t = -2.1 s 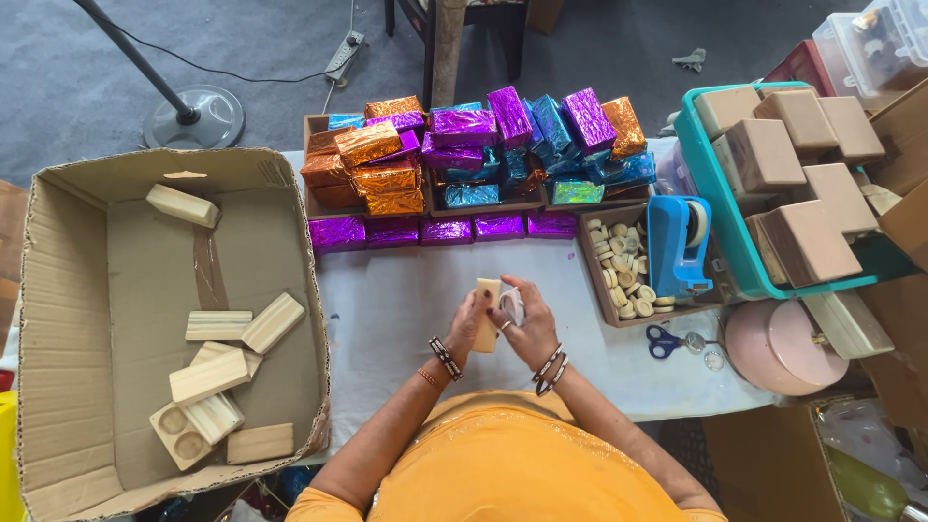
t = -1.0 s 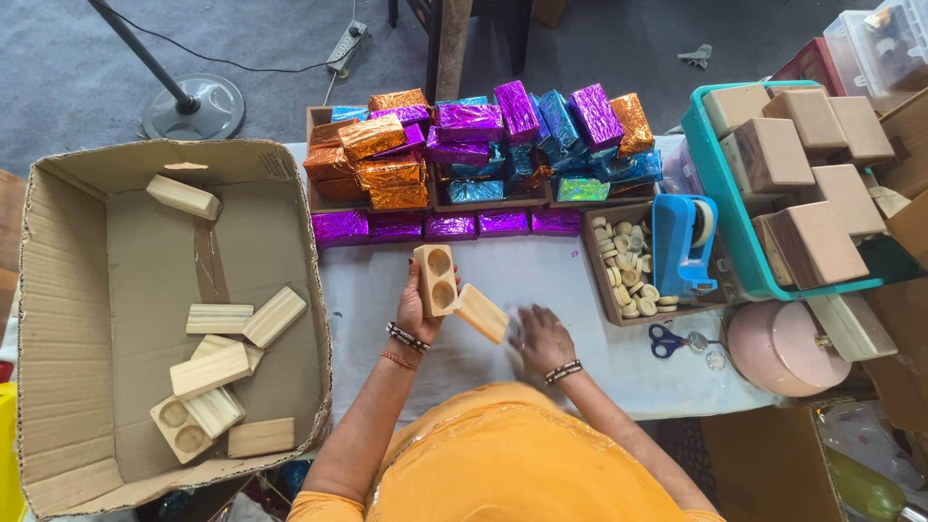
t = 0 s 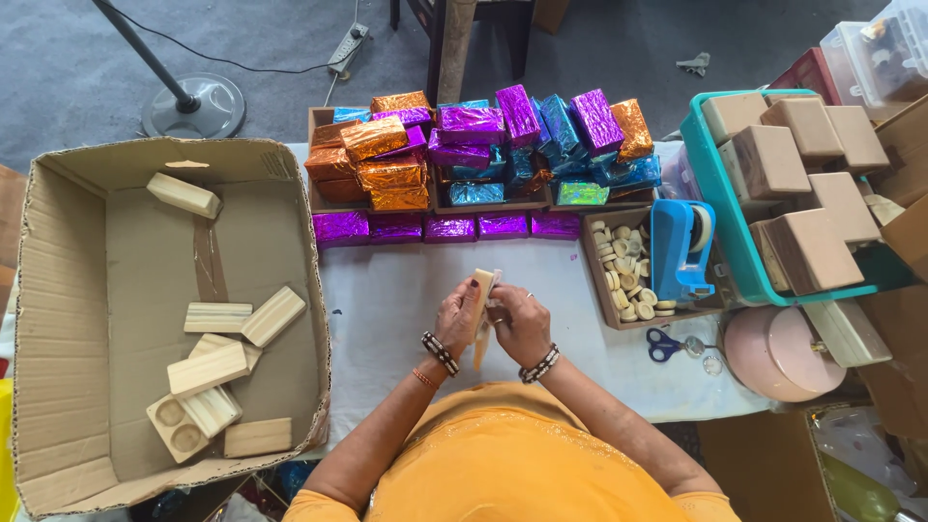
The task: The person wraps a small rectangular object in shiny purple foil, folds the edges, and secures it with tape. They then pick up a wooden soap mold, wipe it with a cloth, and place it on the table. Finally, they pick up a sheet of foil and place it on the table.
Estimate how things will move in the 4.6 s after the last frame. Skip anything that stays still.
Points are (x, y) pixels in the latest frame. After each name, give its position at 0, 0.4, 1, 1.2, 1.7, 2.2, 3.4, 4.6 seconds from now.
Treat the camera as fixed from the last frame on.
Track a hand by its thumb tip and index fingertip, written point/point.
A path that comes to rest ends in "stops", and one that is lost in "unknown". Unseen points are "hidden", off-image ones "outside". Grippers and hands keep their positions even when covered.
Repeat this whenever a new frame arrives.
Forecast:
wooden two-cavity mold with swivel lid: (480, 307) (487, 290) (479, 291) (482, 290) (483, 302) (487, 300) (483, 302) (486, 292)
pale pink wiping cloth: (494, 300) (515, 314) (494, 343) (503, 343) (490, 311) (507, 326) (502, 284) (498, 341)
left hand: (474, 284)/(485, 276) (472, 274)/(497, 269) (476, 275)/(479, 256) (474, 274)/(487, 260) (472, 282)/(490, 279) (478, 288)/(489, 276) (470, 279)/(489, 271) (483, 281)/(488, 264)
right hand: (493, 306)/(492, 293) (518, 291)/(510, 283) (483, 324)/(482, 315) (494, 317)/(488, 308) (503, 304)/(500, 296) (504, 307)/(503, 296) (511, 303)/(508, 286) (489, 339)/(487, 324)

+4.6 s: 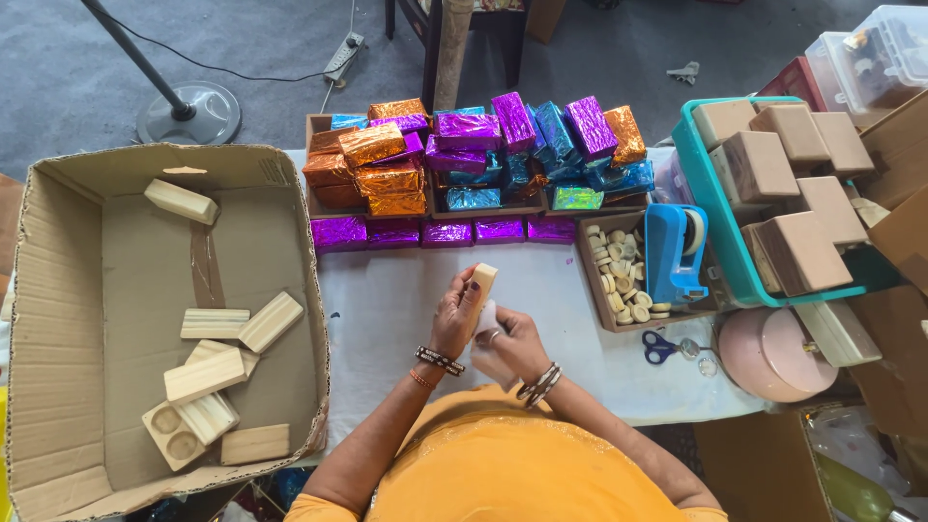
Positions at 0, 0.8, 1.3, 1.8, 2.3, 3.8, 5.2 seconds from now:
wooden two-cavity mold with swivel lid: (478, 296) (485, 307) (462, 288) (463, 291) (485, 305) (489, 316) (496, 336)
pale pink wiping cloth: (490, 345) (500, 299) (510, 333) (495, 338) (516, 327) (519, 344) (523, 287)
left hand: (476, 284)/(480, 268) (484, 292)/(482, 275) (434, 261)/(461, 259) (431, 269)/(460, 266) (450, 280)/(479, 286) (466, 288)/(491, 299) (492, 303)/(503, 292)
right hand: (481, 342)/(479, 328) (498, 317)/(500, 305) (514, 324)/(508, 315) (498, 326)/(512, 303) (510, 313)/(513, 293) (520, 304)/(508, 303) (514, 284)/(514, 281)

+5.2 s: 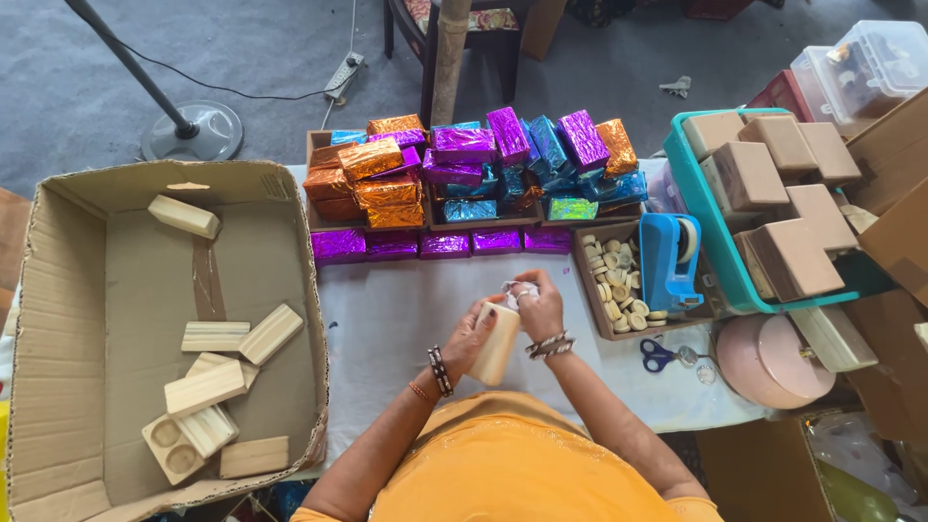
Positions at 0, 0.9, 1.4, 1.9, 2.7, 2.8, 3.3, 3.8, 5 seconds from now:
wooden two-cavity mold with swivel lid: (494, 342) (485, 316) (491, 340) (496, 349) (495, 307) (494, 303) (484, 320) (503, 310) (506, 330)
pale pink wiping cloth: (521, 293) (477, 348) (522, 301) (505, 309) (539, 303) (540, 296) (490, 317) (534, 304) (523, 281)
left hand: (490, 310)/(502, 299) (467, 299)/(490, 293) (480, 303)/(502, 300) (492, 311)/(501, 306) (493, 325)/(486, 303) (494, 323)/(483, 299) (503, 326)/(491, 296) (501, 322)/(493, 296) (499, 305)/(502, 287)
right hand: (512, 291)/(511, 288) (477, 339)/(477, 324) (523, 293)/(518, 296) (507, 298)/(500, 298) (521, 302)/(522, 284) (518, 299)/(524, 283) (491, 309)/(491, 295) (557, 282)/(537, 279) (527, 269)/(515, 268)

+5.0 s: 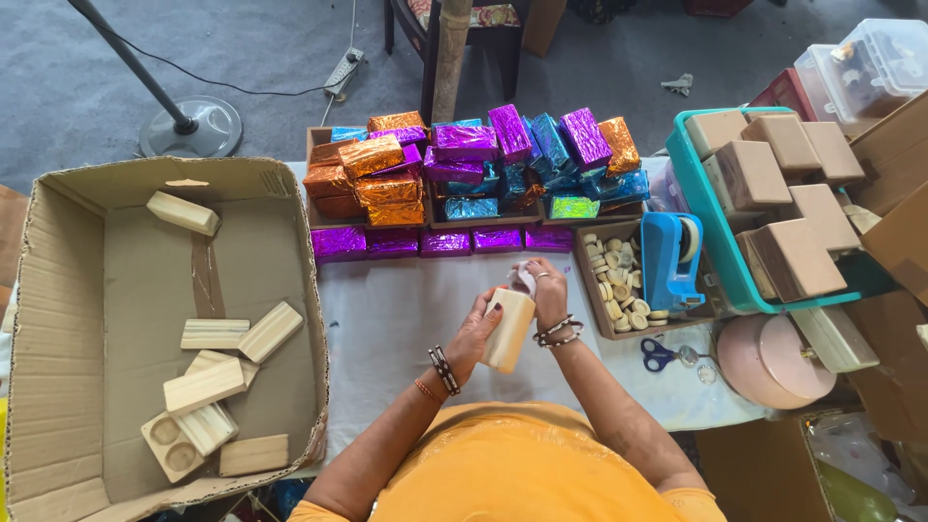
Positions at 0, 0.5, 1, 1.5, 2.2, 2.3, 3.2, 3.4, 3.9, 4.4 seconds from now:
wooden two-cavity mold with swivel lid: (506, 329) (482, 298) (500, 306) (506, 317) (488, 297) (487, 299) (485, 331) (500, 313) (512, 321) (504, 320)
pale pink wiping cloth: (523, 280) (523, 312) (493, 320) (548, 287) (531, 313) (539, 297) (493, 328) (543, 294) (534, 297) (523, 282)
left hand: (499, 305)/(502, 286) (479, 295)/(450, 274) (480, 303)/(494, 290) (481, 307)/(497, 294) (491, 319)/(479, 292) (492, 321)/(478, 292) (507, 334)/(495, 316) (497, 328)/(484, 301) (513, 329)/(493, 293) (501, 308)/(493, 283)
right hand: (527, 268)/(515, 268) (513, 298)/(511, 286) (490, 317)/(497, 302) (552, 269)/(542, 272) (523, 296)/(518, 282) (524, 294)/(531, 277) (492, 323)/(490, 309) (535, 288)/(530, 288) (548, 278)/(530, 274) (529, 276)/(524, 261)

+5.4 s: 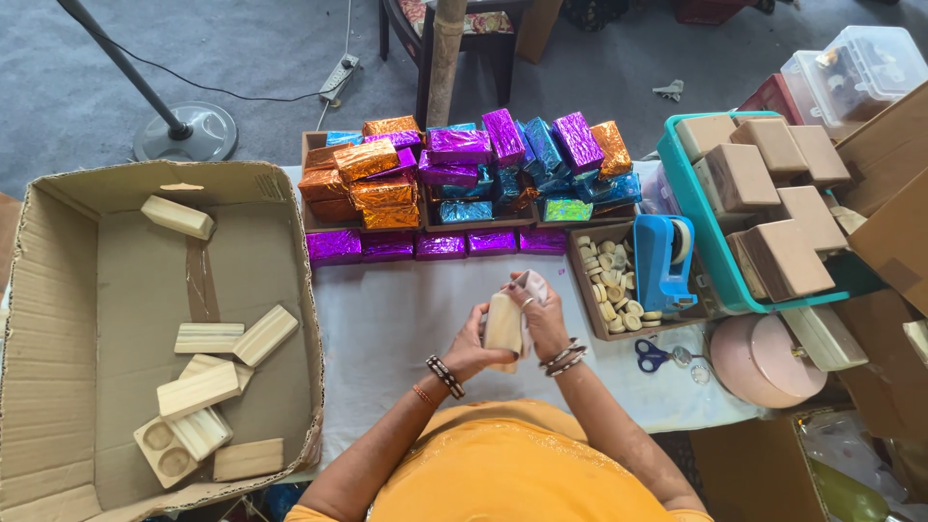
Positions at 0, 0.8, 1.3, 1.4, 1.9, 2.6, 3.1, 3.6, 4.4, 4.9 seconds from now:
wooden two-cavity mold with swivel lid: (503, 328) (493, 339) (489, 362) (492, 352) (471, 312) (487, 328) (495, 330) (497, 305) (496, 330) (482, 329)
pale pink wiping cloth: (532, 289) (528, 290) (501, 320) (514, 304) (504, 332) (522, 310) (527, 298) (537, 319) (540, 314) (574, 341)
left hand: (510, 348)/(494, 303) (486, 313)/(498, 307) (488, 321)/(499, 314) (490, 323)/(502, 318) (465, 299)/(441, 283) (475, 312)/(492, 303) (483, 318)/(498, 309) (491, 326)/(471, 281) (490, 345)/(482, 320) (475, 322)/(472, 311)
right hand: (515, 286)/(515, 274) (514, 286)/(508, 291) (490, 315)/(489, 310) (507, 298)/(502, 303) (491, 317)/(491, 304) (508, 294)/(518, 285) (516, 293)/(514, 294) (521, 298)/(520, 283) (530, 308)/(538, 306) (492, 352)/(501, 314)

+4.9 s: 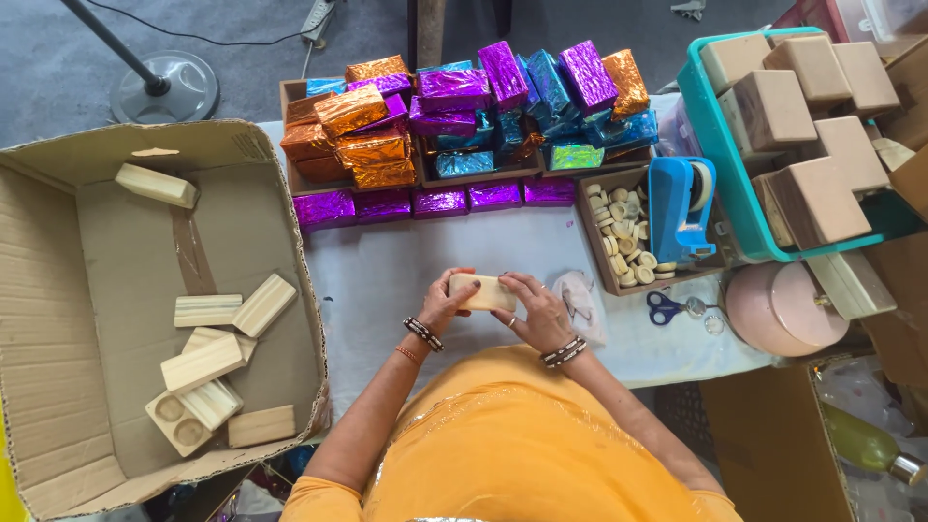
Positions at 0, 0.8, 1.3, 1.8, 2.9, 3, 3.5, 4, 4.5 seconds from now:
wooden two-cavity mold with swivel lid: (483, 293) (488, 294) (456, 293) (457, 291) (454, 298) (464, 296) (524, 302) stops
small round wooden insert: hidden hidden hidden hidden hidden (643, 265) (528, 300) stops
left hand: (476, 286)/(472, 274) (465, 287)/(483, 301) (432, 293)/(457, 302) (441, 296)/(455, 299) (446, 309)/(455, 304) (455, 307)/(463, 302) (504, 298)/(522, 302) (508, 302)/(518, 303) (501, 301)/(512, 303)
right hand: (494, 316)/(502, 278) (525, 288)/(529, 253) (543, 324)/(552, 293) (543, 322)/(551, 290) (644, 278)/(643, 266) (645, 275)/(644, 266) (549, 308)/(547, 302) (571, 305)/(568, 295) (650, 266)/(644, 248)

